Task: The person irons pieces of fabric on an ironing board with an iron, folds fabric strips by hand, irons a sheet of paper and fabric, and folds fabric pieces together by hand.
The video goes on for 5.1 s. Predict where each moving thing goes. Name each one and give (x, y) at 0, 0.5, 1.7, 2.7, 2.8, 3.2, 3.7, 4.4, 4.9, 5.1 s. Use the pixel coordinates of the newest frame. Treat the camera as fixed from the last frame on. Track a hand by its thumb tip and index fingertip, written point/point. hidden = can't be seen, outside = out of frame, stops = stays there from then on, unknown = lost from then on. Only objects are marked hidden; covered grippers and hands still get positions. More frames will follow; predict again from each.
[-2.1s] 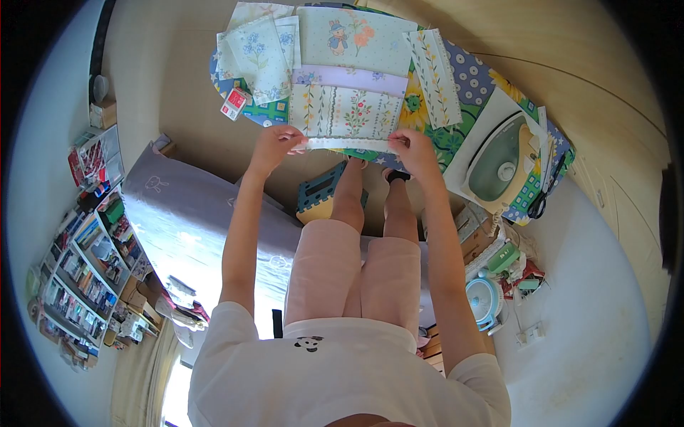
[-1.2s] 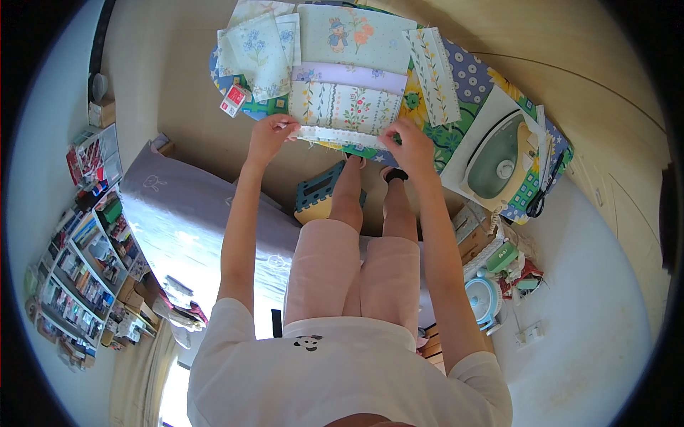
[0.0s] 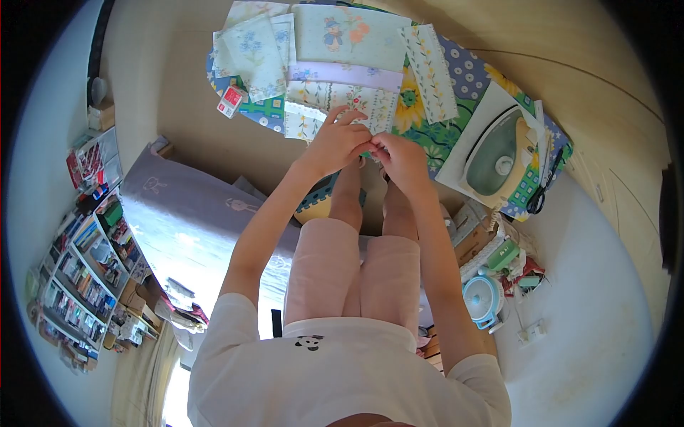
narrow red-flowered fabric strip: (318, 115) (370, 154) (375, 157) (368, 165) (365, 168) (370, 161) (366, 141) (360, 134) (356, 135) (353, 134)
left hand: (368, 144)/(369, 139) (369, 150)/(370, 143) (356, 164)/(358, 162) (366, 168)/(362, 165) (363, 169)/(357, 167) (347, 173)/(343, 172) (320, 146)/(319, 139) (317, 128)/(311, 123) (382, 166)/(392, 134) (381, 166)/(389, 133)
right hand: (374, 151)/(375, 143) (379, 154)/(380, 146) (394, 160)/(389, 147) (390, 149)/(394, 144) (391, 149)/(396, 144) (413, 146)/(419, 142) (415, 135)/(422, 125) (401, 135)/(412, 126) stops

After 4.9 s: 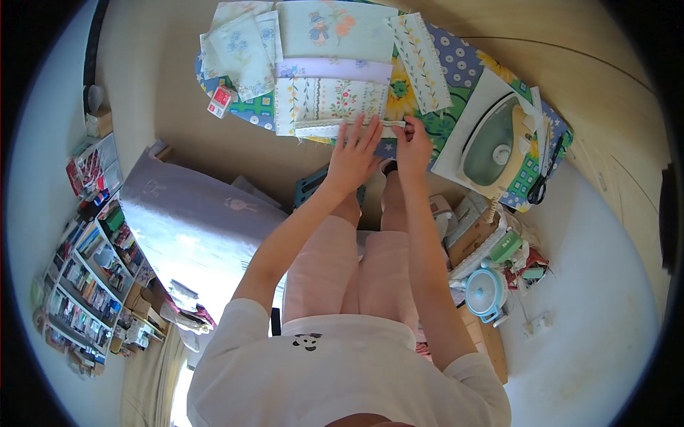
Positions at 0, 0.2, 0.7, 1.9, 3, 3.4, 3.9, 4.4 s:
narrow red-flowered fabric strip: (347, 129) (344, 128) (357, 130) (391, 269) outside outside outside outside
left hand: (376, 159)/(384, 127) (375, 159)/(381, 125) (355, 154)/(347, 122) (361, 281)/(364, 268) outside outside outside (373, 426)/(385, 411)
right hand: (395, 127)/(406, 119) (395, 128)/(407, 120) (378, 147)/(385, 124) (451, 250)/(447, 242) outside outside unknown

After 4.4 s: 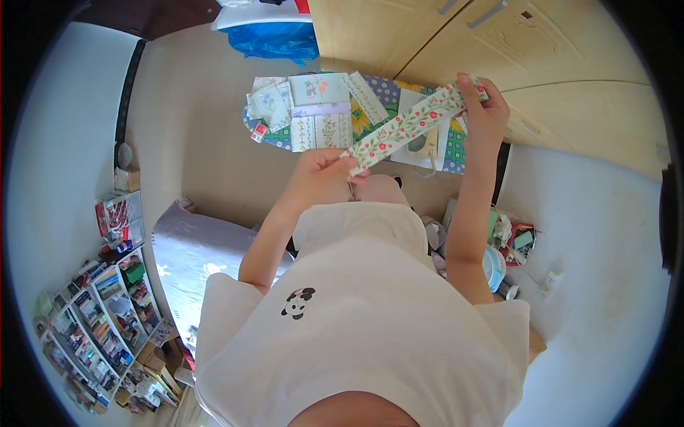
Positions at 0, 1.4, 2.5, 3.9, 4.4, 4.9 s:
narrow red-flowered fabric strip: (411, 124) (381, 161) (366, 144) (360, 162) stops
left hand: (352, 161)/(359, 166) (374, 172)/(379, 172) (368, 161)/(370, 128) (357, 150)/(364, 145) (363, 160)/(368, 152) (360, 161)/(364, 158)
right hand: (458, 77)/(457, 77) (399, 127)/(401, 120) (371, 150)/(381, 117) (378, 153)/(377, 131) (381, 145)/(380, 140) (400, 130)/(389, 134)

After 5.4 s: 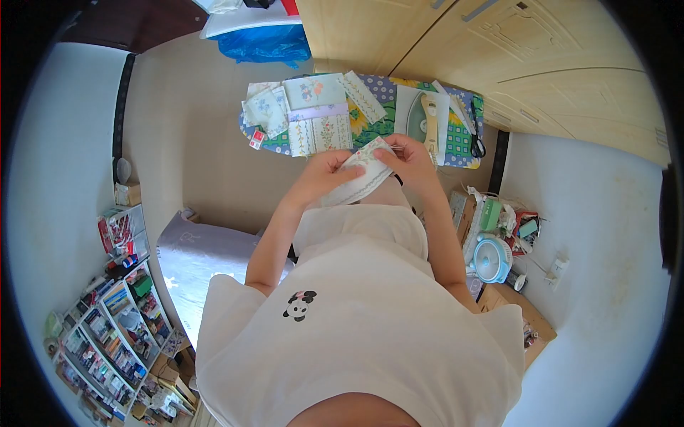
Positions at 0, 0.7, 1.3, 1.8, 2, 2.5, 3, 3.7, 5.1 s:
narrow red-flowered fabric strip: (361, 174) (357, 157) (308, 138) stops
cream and green iron: (424, 121) (424, 121) (422, 118) (408, 126) (408, 126) (406, 130) (409, 132) (450, 151) (411, 122)
left hand: (361, 171)/(365, 168) (332, 164)/(335, 164) (360, 148)/(358, 127) (369, 134)/(371, 116) (365, 138)/(366, 119) (362, 142)/(364, 116) (360, 142)/(364, 116) (383, 136)/(388, 121) (361, 130)/(364, 116)
right hand: (377, 153)/(375, 148) (410, 154)/(406, 143) (421, 123)/(426, 126) (407, 131)/(414, 135) (404, 131)/(411, 135) (402, 128)/(405, 141) (400, 130)/(401, 144) (456, 149)/(451, 160) (416, 131)/(423, 128)

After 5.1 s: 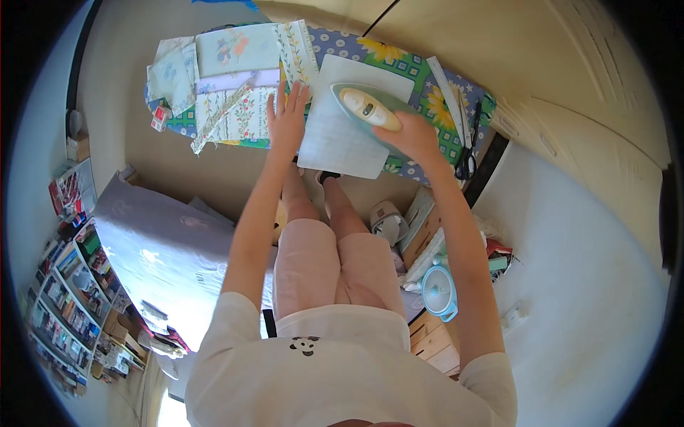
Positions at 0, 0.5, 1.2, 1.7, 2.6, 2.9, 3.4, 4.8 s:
cream and green iron: (374, 112) (374, 105) (375, 105) (379, 95) (398, 95) stops
yellow leaf-patterned fabric strip: (296, 56) (266, 41) (255, 79) stops
left hand: (296, 111)/(303, 91) (250, 59)/(247, 52) (348, 175)/(358, 154) (358, 177)/(363, 156) (282, 213)/(284, 206) (245, 206)/(250, 199) (289, 200)/(292, 192) (311, 150)/(316, 139)
right hand: (374, 133)/(390, 127) (373, 120)/(394, 118) (372, 119)/(394, 117) (375, 105)/(398, 104) (363, 278)/(377, 280) (310, 284)/(321, 298) (332, 270)/(342, 278) (350, 248)/(362, 248)

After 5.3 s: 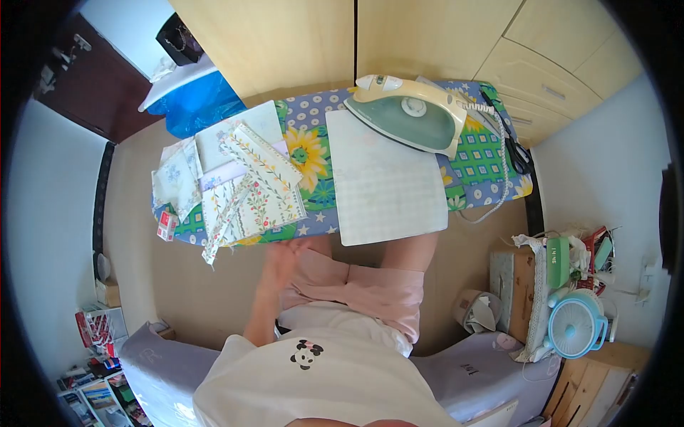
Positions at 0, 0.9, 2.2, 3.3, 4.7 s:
left hand: (289, 246)/(292, 225) (274, 229)/(274, 207) (363, 214)/(365, 199) (358, 250)/(356, 221) (345, 252)/(352, 234)
right hand: (451, 339)/(463, 329) (469, 323)/(476, 310) (385, 104)/(395, 84) (385, 104)/(400, 87) (411, 116)/(415, 91)

